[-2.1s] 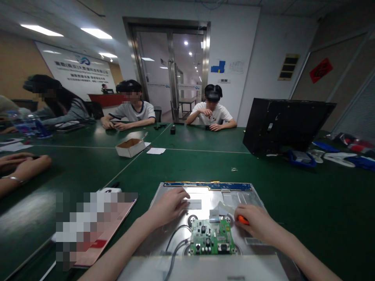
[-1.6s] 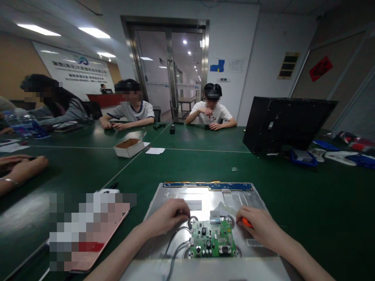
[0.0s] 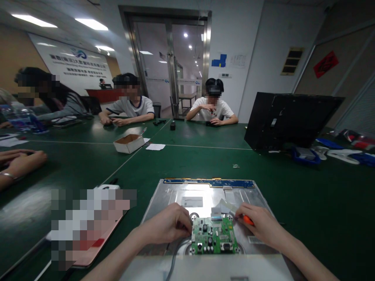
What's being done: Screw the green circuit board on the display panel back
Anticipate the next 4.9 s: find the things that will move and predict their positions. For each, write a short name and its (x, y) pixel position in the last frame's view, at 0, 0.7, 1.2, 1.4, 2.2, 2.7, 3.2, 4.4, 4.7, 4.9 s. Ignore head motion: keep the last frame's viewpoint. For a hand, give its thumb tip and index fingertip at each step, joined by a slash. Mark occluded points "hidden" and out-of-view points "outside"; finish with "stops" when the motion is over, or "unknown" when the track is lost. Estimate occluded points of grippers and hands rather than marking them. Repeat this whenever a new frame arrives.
orange and black screwdriver: (248, 221) (249, 221) (249, 221) (250, 215) (200, 197) (245, 209) (252, 255) (202, 206) (214, 239) (213, 251)
green circuit board: (214, 237) (214, 237) (214, 237) (214, 237) (214, 237) (214, 237) (214, 235) (213, 237) (206, 236) (205, 236)
left hand: (189, 236)/(193, 243) (186, 239)/(193, 240) (186, 222)/(189, 225) (186, 204)/(187, 208) (186, 204)/(192, 207) (184, 205)/(189, 205) (196, 239)/(200, 220) (184, 208)/(186, 206) (189, 227)/(190, 224) (188, 232)/(192, 221)
right hand: (243, 221)/(236, 221) (242, 220)/(235, 221) (243, 220)/(236, 221) (242, 214)/(238, 216) (195, 205)/(192, 202) (235, 209)/(232, 207) (241, 254)/(231, 242) (199, 209)/(196, 206) (205, 260)/(205, 235) (211, 255)/(204, 240)

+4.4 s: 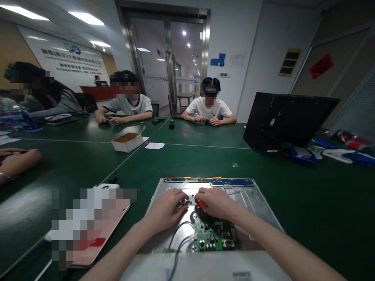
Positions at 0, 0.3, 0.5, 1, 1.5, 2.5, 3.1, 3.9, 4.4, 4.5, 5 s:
orange and black screwdriver: (203, 204) (216, 237) (215, 248) (220, 217) (223, 210) (221, 230) (238, 193) (237, 191) (235, 194) (233, 198) (230, 206)
green circuit board: (215, 234) (208, 234) (207, 233) (209, 212) (207, 210) (209, 235) (216, 233) (219, 230) stops
left hand: (185, 206)/(188, 204) (191, 225)/(192, 222) (191, 230)/(194, 219) (194, 207)/(193, 217) (192, 204)/(194, 214) (197, 241)/(200, 219) (198, 223)/(199, 217) (197, 201)/(197, 206) (191, 189)/(194, 190) (191, 189)/(194, 190) (192, 201)/(193, 202)
right hand: (201, 207)/(197, 204) (208, 257)/(207, 232) (213, 251)/(206, 237) (218, 214)/(219, 214) (218, 208)/(217, 209) (219, 240)/(215, 232) (236, 171)/(230, 189) (240, 172)/(235, 186) (237, 175)/(229, 191) (235, 179)/(228, 196) (232, 186)/(224, 204)

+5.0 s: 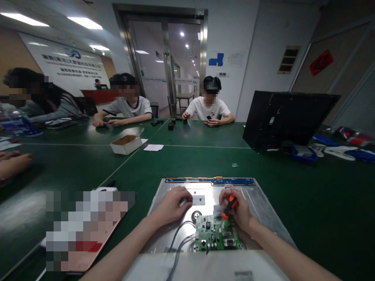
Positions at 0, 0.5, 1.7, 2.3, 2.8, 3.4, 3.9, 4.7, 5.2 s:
orange and black screwdriver: (229, 208) (230, 206) (228, 207) (228, 207) (228, 208) (228, 207) (230, 198) (215, 195) (210, 195)
left hand: (190, 203)/(191, 204) (192, 200)/(189, 204) (200, 216)/(200, 221) (199, 214)/(198, 219) (201, 217)/(201, 219) (201, 215)/(199, 219) (201, 214)/(198, 219) (199, 210)/(197, 217) (195, 216)/(198, 218)
right hand: (230, 187)/(222, 206) (231, 184)/(223, 202) (230, 185)/(222, 203) (228, 186)/(221, 202) (227, 187)/(221, 202) (228, 186)/(221, 202) (231, 177)/(227, 192) (211, 207)/(212, 195) (209, 202)/(208, 195)

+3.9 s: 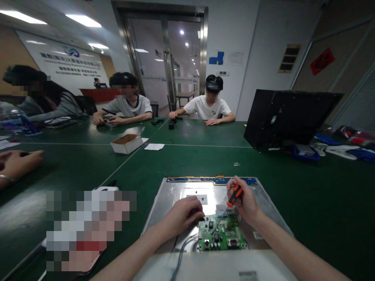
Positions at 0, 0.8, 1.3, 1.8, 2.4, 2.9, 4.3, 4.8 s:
orange and black screwdriver: (233, 197) (219, 194) (214, 194) (210, 192) (206, 190) stops
right hand: (235, 176)/(230, 191) (216, 207)/(216, 194) (213, 202)/(212, 194) (205, 202)/(206, 188) (201, 199)/(202, 189) (201, 200)/(202, 190) (200, 199)/(200, 192) (206, 198)/(202, 193)

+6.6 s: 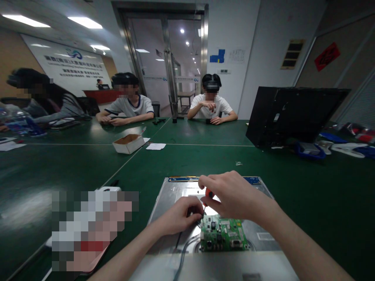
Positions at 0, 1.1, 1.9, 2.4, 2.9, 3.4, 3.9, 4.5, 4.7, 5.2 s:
right hand: (207, 197)/(204, 194) (210, 199)/(205, 195) (209, 201)/(205, 198) (210, 204)/(204, 199) (205, 200)/(207, 198) stops

